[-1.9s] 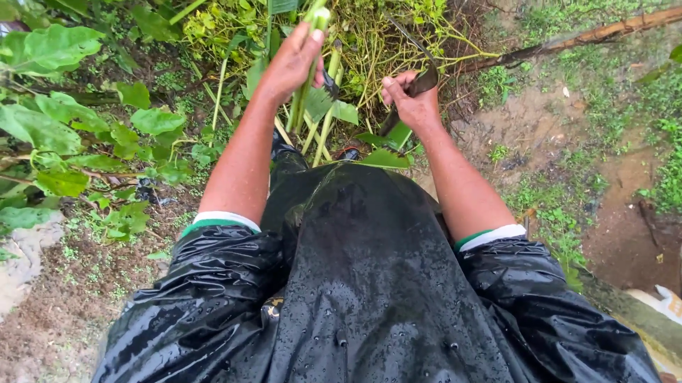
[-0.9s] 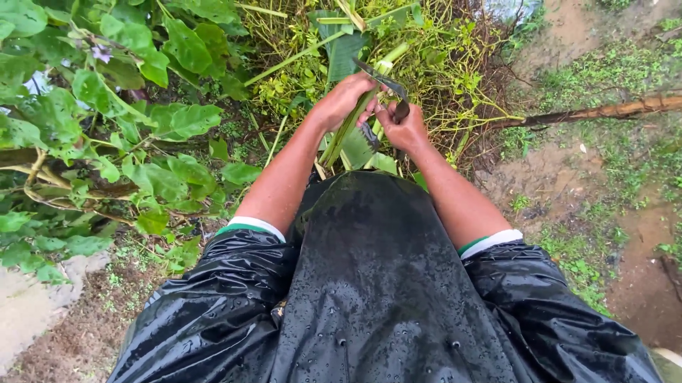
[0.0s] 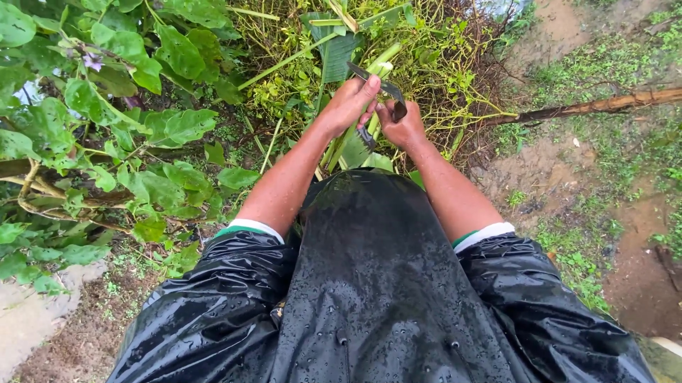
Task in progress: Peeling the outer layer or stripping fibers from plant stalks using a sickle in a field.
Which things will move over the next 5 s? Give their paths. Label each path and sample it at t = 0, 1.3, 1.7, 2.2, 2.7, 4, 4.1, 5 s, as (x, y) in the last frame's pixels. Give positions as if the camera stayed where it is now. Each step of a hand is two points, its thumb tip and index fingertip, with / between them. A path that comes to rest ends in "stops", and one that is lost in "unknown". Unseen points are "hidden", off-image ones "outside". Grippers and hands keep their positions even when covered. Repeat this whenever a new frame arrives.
curved dark sickle: (399, 106) (402, 109) (405, 112) (402, 109) (403, 105) (412, 106) (407, 107) (401, 90)
bunch of green cut stalks: (354, 117) (358, 119) (353, 129) (355, 123) (364, 118) (359, 112) (359, 113) (359, 101)
left hand: (377, 75)/(375, 106) (383, 72)/(386, 82) (385, 88)/(382, 115) (383, 81)/(384, 106) (394, 78)/(392, 90) (383, 100)/(385, 72) (385, 98)/(381, 67) (379, 76)/(372, 61)
right hand: (378, 107)/(389, 124) (382, 106)/(388, 124) (386, 111)/(392, 124) (388, 109)/(393, 125) (387, 109)/(391, 122) (387, 104)/(395, 120) (384, 107)/(393, 121) (380, 95)/(390, 109)

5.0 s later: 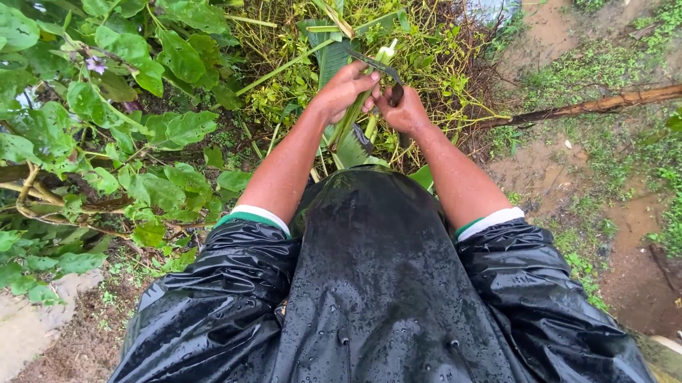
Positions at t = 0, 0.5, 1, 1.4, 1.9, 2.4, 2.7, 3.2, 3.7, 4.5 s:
left hand: (377, 78)/(369, 64) (381, 72)/(368, 58) (374, 64)/(379, 64) (374, 62)/(386, 72) (373, 67)/(380, 80) (373, 72)/(374, 92) (373, 73)/(379, 93) (376, 74)/(383, 89) (383, 76)/(388, 87) (381, 77)/(383, 100)
right hand: (377, 97)/(387, 110) (378, 96)/(372, 101) (379, 94)/(375, 101) (378, 95)/(374, 104) (381, 98)/(386, 108) (382, 101)/(379, 112) (387, 103)/(389, 116) (391, 108)/(390, 116) (388, 107)/(390, 118) (387, 109)/(395, 122)

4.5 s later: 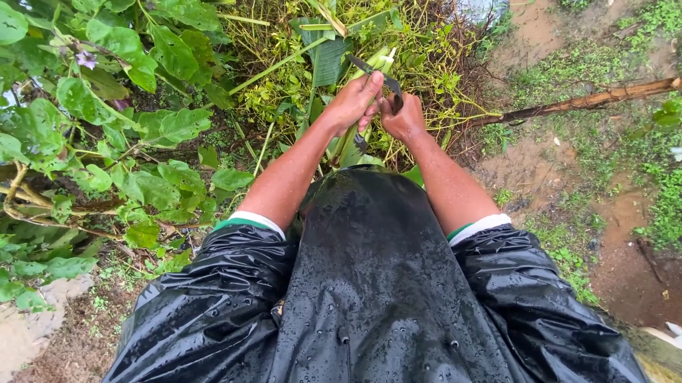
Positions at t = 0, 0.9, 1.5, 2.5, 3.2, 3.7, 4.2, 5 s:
curved dark sickle: (396, 100) (396, 97) (397, 93) (403, 83) (406, 92) (405, 91) (405, 94) (420, 95)
bunch of green cut stalks: (360, 107) (364, 107) (366, 105) (376, 98) (376, 102) (372, 104) (369, 104) (360, 110)
left hand: (378, 72)/(380, 96) (389, 74)/(391, 98) (375, 61)/(392, 93) (391, 50)/(403, 74) (397, 64)/(396, 95) (399, 77)/(394, 79) (396, 74)/(394, 78) (397, 71)/(390, 96)
right hand: (383, 106)/(391, 119) (386, 110)/(382, 114) (386, 104)/(381, 109) (391, 96)/(385, 102) (397, 100)/(390, 108) (391, 96)/(389, 110) (394, 101)/(391, 112) (402, 106)/(400, 116)

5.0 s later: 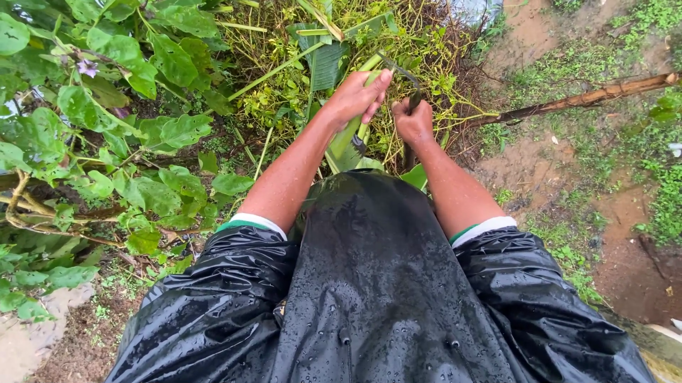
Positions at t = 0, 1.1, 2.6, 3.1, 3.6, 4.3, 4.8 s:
curved dark sickle: (416, 97) (398, 108) (406, 111) stops
bunch of green cut stalks: (356, 113) (360, 108) (373, 117) (380, 118) (381, 116) (372, 126) (368, 123)
left hand: (391, 73)/(385, 98) (377, 91)/(382, 91) (391, 81)/(394, 99) (400, 87)/(400, 110) (397, 80)/(393, 95) (400, 91)/(394, 122) (396, 85)/(391, 119)
right hand: (398, 108)/(396, 118) (379, 110)/(389, 124) (389, 114)/(397, 130) stops

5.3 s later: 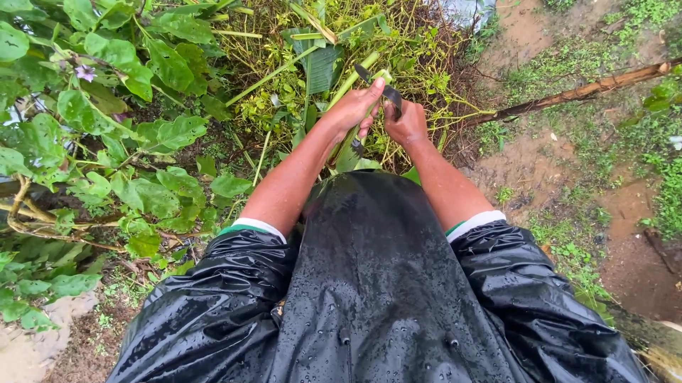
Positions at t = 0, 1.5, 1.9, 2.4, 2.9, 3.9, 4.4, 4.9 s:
curved dark sickle: (396, 106) (359, 99) (311, 103) (264, 123) (252, 131) (293, 106) (330, 90) (341, 91)
bunch of green cut stalks: (357, 118) (321, 115) (277, 131) (243, 154) (237, 164) (259, 134) (290, 108) (302, 103)
left hand: (381, 79)/(380, 114) (327, 86)/(319, 76) (270, 100)/(264, 95) (227, 131)/(231, 124) (215, 144)/(221, 137) (251, 113)/(253, 106) (288, 83)/(299, 83) (311, 81)/(319, 95)
right hand: (387, 107)/(391, 121) (342, 106)/(359, 116) (300, 115)/(314, 120) (256, 140)/(275, 142) (246, 156)/(259, 158) (282, 121)/(297, 124) (313, 100)/(329, 109) (325, 100)/(340, 111)

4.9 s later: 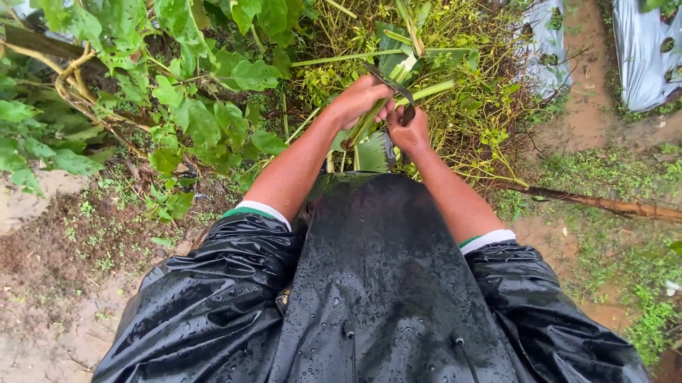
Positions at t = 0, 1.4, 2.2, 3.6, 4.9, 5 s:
curved dark sickle: (408, 111) (427, 122) (437, 127) (445, 128) (452, 138) (453, 137)
bunch of green cut stalks: (373, 109) (396, 119) (410, 125) (422, 125) (398, 122) (404, 118)
left hand: (391, 92)/(392, 108) (423, 88)/(422, 105) (439, 99)/(429, 123) (449, 100)/(445, 121) (422, 121)/(415, 116) (430, 116)/(424, 108)
right hand: (389, 112)/(398, 128) (411, 121)/(413, 137) (422, 127)/(423, 142) (424, 132)/(417, 140) (431, 133)/(434, 142) (430, 132)/(433, 143)

